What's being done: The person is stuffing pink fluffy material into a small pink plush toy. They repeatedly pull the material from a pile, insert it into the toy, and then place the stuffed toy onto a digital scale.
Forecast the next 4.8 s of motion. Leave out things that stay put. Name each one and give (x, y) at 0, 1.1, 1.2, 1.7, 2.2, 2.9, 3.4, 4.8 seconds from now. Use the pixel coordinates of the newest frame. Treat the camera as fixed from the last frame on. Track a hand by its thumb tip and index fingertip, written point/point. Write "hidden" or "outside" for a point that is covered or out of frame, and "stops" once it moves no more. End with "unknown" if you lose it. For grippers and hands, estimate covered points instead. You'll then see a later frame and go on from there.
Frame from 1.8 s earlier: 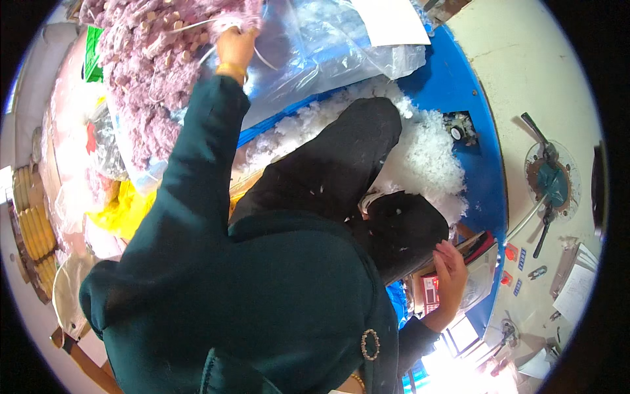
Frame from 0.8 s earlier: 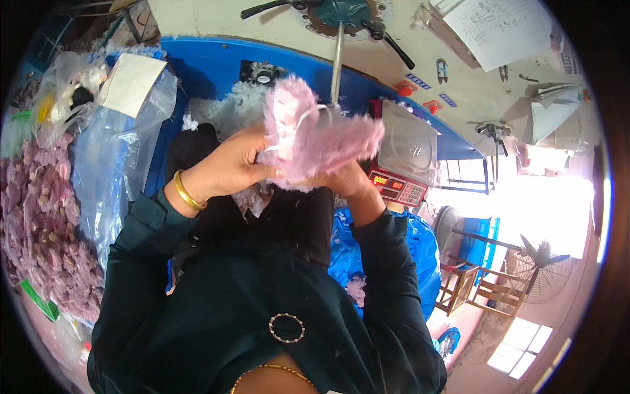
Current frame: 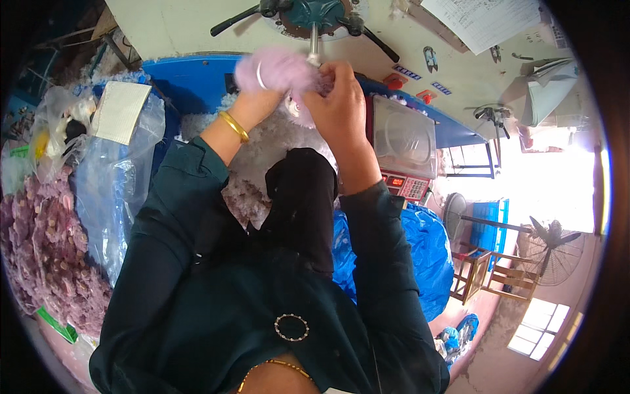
pink plush bunny toy: (290, 81) (322, 83) (320, 87) (309, 133) (295, 165) (303, 99) (295, 88) (295, 107)
left hand: (294, 83)/(301, 73) (314, 115)/(298, 97) (313, 122)/(293, 103) (288, 113)/(295, 102) (293, 114)/(316, 122) (304, 139)/(299, 119) (314, 115)/(319, 116) (309, 132)/(312, 116)
right hand: (309, 87)/(322, 71) (333, 37)/(338, 36) (333, 42)/(338, 41) (340, 123)/(315, 114) (294, 167)/(317, 161) (309, 74)/(324, 78) (308, 48)/(319, 53) (310, 85)/(326, 94)

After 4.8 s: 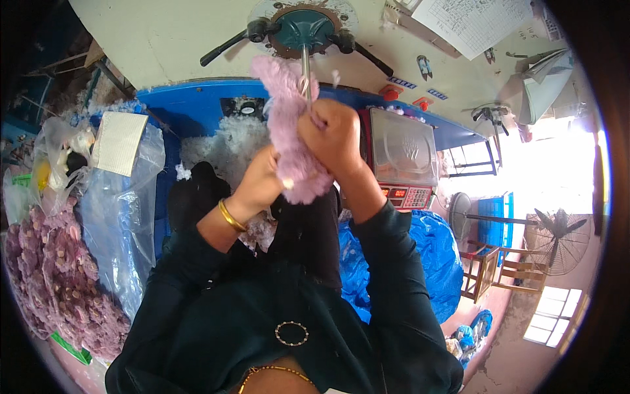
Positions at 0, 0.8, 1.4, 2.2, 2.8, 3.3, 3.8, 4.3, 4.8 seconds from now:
pink plush bunny toy: (290, 133) (307, 143) (285, 129) (306, 112) (403, 158) (403, 155) (266, 211) (330, 87) (426, 214)
left hand: (307, 159)/(308, 142) (275, 128)/(304, 132) (302, 138)/(305, 118) (315, 129)/(298, 107) (265, 190)/(269, 185) (242, 197)/(247, 197) (294, 206)/(293, 178) (324, 130)/(307, 103) (141, 247)/(128, 241)
right hand: (304, 110)/(320, 118) (313, 117)/(316, 127) (295, 171)/(306, 109) (289, 143)/(313, 98) (401, 146)/(410, 145) (435, 147)/(431, 153) (297, 206)/(300, 163) (312, 138)/(321, 107) (361, 207)/(367, 186)

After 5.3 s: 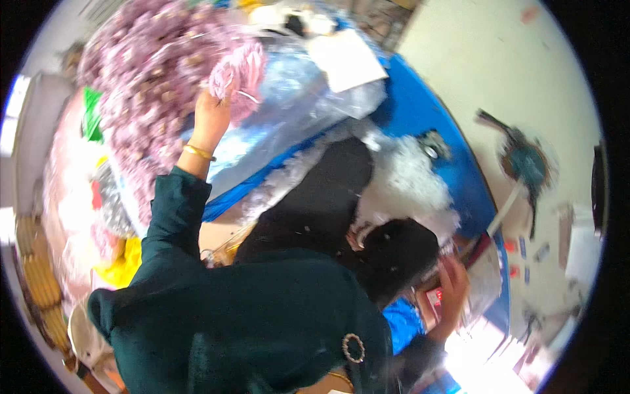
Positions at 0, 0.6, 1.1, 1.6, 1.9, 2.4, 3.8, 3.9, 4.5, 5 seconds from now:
pink plush bunny toy: (238, 81) (448, 235) (454, 240) (483, 220) (481, 203) (477, 214) (461, 230) (462, 226) (477, 217) (482, 205)
left hand: (229, 93)/(230, 85) (445, 218)/(455, 215) (441, 244)/(448, 236) (470, 209)/(481, 216) (486, 188)/(487, 188) (476, 204)/(479, 199) (460, 214)/(470, 203) (459, 215)/(468, 207) (479, 221)/(480, 212) (457, 233)/(468, 215)
right hand: (441, 269)/(444, 259) (436, 252)/(438, 213) (436, 259)/(452, 227) (481, 234)/(497, 220) (496, 199)/(509, 200) (503, 205)/(512, 205) (472, 246)/(464, 232) (466, 247)/(459, 236) (482, 212)/(485, 222) (495, 194)/(497, 205)

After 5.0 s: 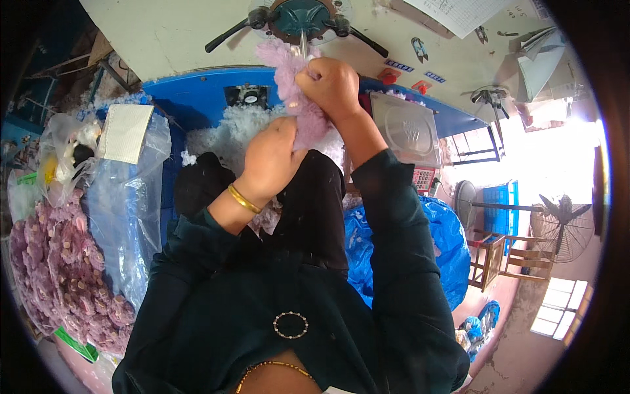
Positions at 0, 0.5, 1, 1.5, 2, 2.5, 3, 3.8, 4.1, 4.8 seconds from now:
pink plush bunny toy: (298, 98) (290, 89) (287, 80) (297, 91) (295, 91) (314, 119) (292, 103) (303, 79) (303, 106) (403, 135)
left hand: (303, 144)/(294, 122) (299, 100)/(306, 103) (301, 99)/(304, 90) (313, 126)/(309, 110) (312, 118)/(312, 102) (287, 104)/(312, 109) (305, 105)/(308, 95) (306, 69)/(293, 75) (301, 119)/(290, 111) (267, 188)/(269, 185)
right hand: (300, 77)/(316, 80) (297, 52)/(308, 58) (293, 58)/(304, 64) (307, 84)/(319, 91) (302, 71)/(319, 80) (310, 91)/(320, 104) (309, 130)/(307, 88) (291, 84)/(300, 61) (287, 133)/(311, 94) (417, 129)/(429, 134)

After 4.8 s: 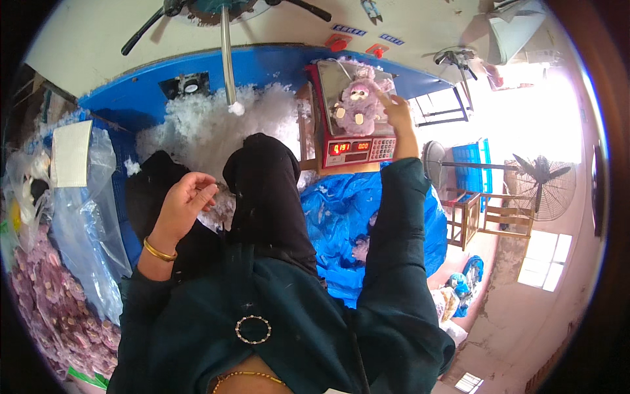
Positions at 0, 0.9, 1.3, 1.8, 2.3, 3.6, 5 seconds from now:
pink plush bunny toy: (359, 100) (227, 104) (249, 62) (340, 124) hidden hidden hidden
pink plush bunny toy: hidden hidden hidden hidden (134, 354) (217, 174) (226, 89)
left hand: (210, 187)/(213, 182) (244, 144)/(232, 110) (253, 107)/(228, 67) (126, 242)/(105, 243) (122, 327)/(123, 340) (200, 186)/(211, 155) (207, 75)/(218, 68)
right hand: (374, 93)/(389, 97) (241, 146)/(247, 91) (247, 111)/(259, 67) (312, 166)/(317, 139) (352, 154)/(350, 144) (233, 191)/(211, 163) (239, 29)/(243, 23)

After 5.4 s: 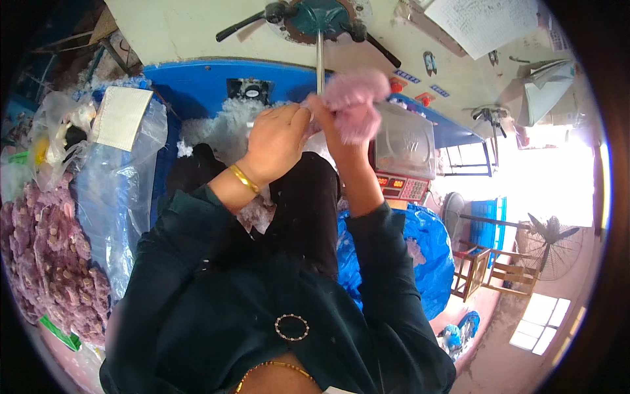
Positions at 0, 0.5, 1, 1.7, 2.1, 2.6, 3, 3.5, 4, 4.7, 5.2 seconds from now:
pink plush bunny toy: (340, 110) (336, 108) (324, 94) (312, 141) (300, 133) (307, 95) (300, 80) (301, 88) (308, 100) (302, 73) (313, 119)
left hand: (309, 130)/(305, 121) (312, 137)/(307, 130) (321, 131)/(303, 101) (287, 130)/(299, 118) (295, 111)/(318, 118) (309, 144)/(303, 122) (294, 85)/(305, 90) (309, 109)/(312, 103) (309, 124)/(315, 113) (320, 111)/(320, 92) (289, 113)/(310, 114)
right hand: (319, 106)/(328, 93) (341, 73)/(347, 72) (338, 46)/(345, 43) (322, 154)/(302, 143) (307, 128)/(322, 131) (313, 77)/(323, 80) (307, 48)/(319, 55) (312, 66)/(320, 75) (317, 92)/(332, 101) (316, 66)/(325, 78) (323, 99)/(334, 115)

